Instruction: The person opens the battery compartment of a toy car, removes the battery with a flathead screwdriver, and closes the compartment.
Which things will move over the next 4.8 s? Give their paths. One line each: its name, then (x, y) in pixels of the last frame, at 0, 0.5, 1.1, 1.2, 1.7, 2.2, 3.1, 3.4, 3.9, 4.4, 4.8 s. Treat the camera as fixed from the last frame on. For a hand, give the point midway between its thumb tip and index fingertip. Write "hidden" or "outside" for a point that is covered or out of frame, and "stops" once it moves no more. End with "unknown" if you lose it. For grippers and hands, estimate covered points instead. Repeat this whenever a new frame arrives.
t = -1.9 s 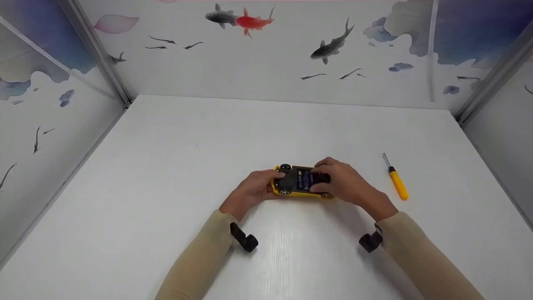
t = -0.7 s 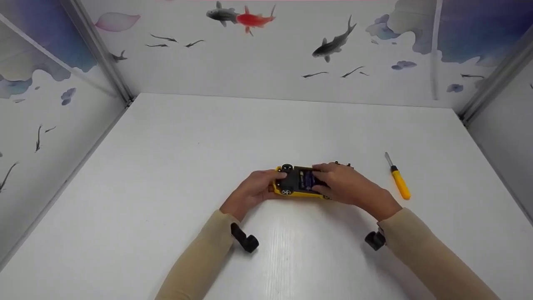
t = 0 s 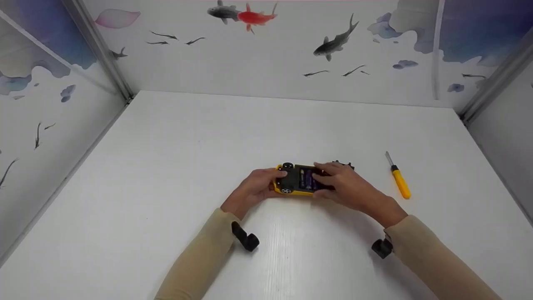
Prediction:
purple battery: (314, 179) (315, 178) (315, 178) (316, 178) (319, 166) (363, 169) (358, 180) stops
right hand: (316, 186) (317, 180) (315, 173) (315, 172) (322, 168) (364, 175) (362, 184) (362, 183) (350, 171) (321, 173) (312, 180)

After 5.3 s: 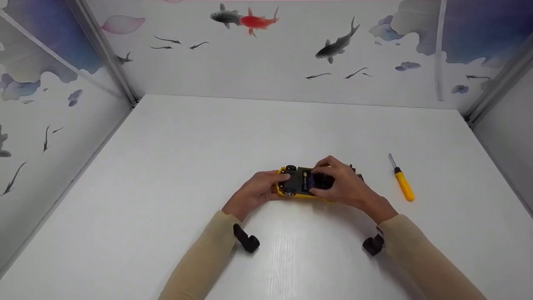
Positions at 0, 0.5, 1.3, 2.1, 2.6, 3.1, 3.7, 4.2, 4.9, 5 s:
purple battery: (311, 181) (312, 181) (347, 172) (372, 182) stops
right hand: (314, 185) (315, 186) (349, 176) (373, 183) (371, 183) (365, 171) (320, 177) (310, 183) stops

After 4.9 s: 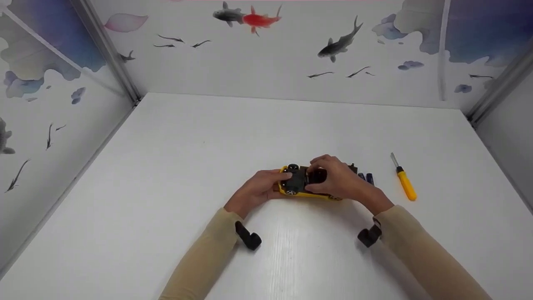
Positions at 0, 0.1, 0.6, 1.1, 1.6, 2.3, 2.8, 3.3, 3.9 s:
black and gold battery: (307, 178) (308, 177) (311, 175) (336, 168) (368, 172) (380, 177) stops
right hand: (310, 182) (310, 182) (315, 178) (338, 171) (367, 176) (379, 180) (379, 182) (379, 180) (385, 176)

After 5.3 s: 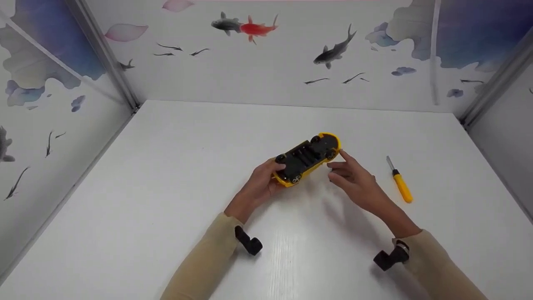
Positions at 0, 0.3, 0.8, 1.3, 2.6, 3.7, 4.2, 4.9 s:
yellow toy car: (307, 159) (309, 160) (308, 161) (306, 167) (303, 174) stops
left hand: (290, 161) (297, 166) (301, 170) (298, 174) (298, 178) stops
right hand: (336, 161) (334, 153) (329, 149) (326, 153) (325, 164) (345, 168) (346, 170) (350, 173)

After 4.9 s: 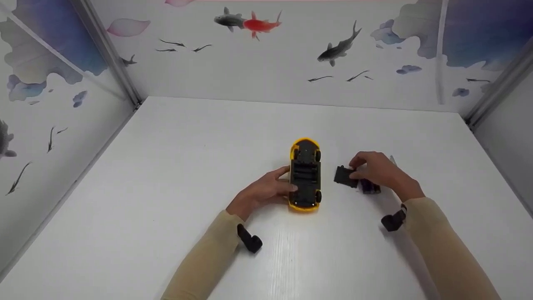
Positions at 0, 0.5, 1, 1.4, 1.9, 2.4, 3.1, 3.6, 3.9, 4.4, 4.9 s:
black battery cover: (346, 176) (347, 168) (343, 169) (329, 169) (312, 164) (307, 169) (305, 171) stops
right hand: (353, 172) (355, 161) (350, 164) (336, 161) (322, 155) (318, 159) (314, 163) stops

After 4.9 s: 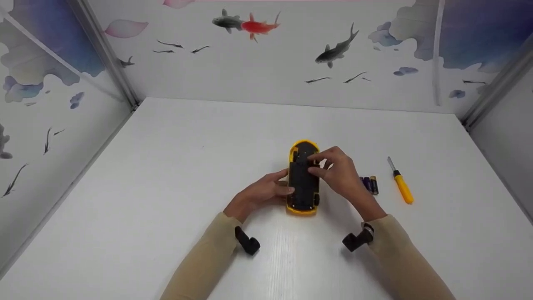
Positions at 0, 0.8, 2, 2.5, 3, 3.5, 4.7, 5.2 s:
yellow toy car: (303, 178) (303, 178) (300, 177) (301, 171) (299, 161) (297, 162) (296, 163) (288, 158)
black battery cover: (304, 176) (304, 177) (301, 176) (301, 170) (300, 161) (302, 163) hidden hidden
left hand: (300, 180) (299, 180) (297, 177) (294, 170) (292, 161) (295, 162) (290, 163) (280, 154)
right hand: (313, 165) (318, 162) (317, 161) (320, 156) (321, 150) (317, 152) (308, 155) (307, 150)

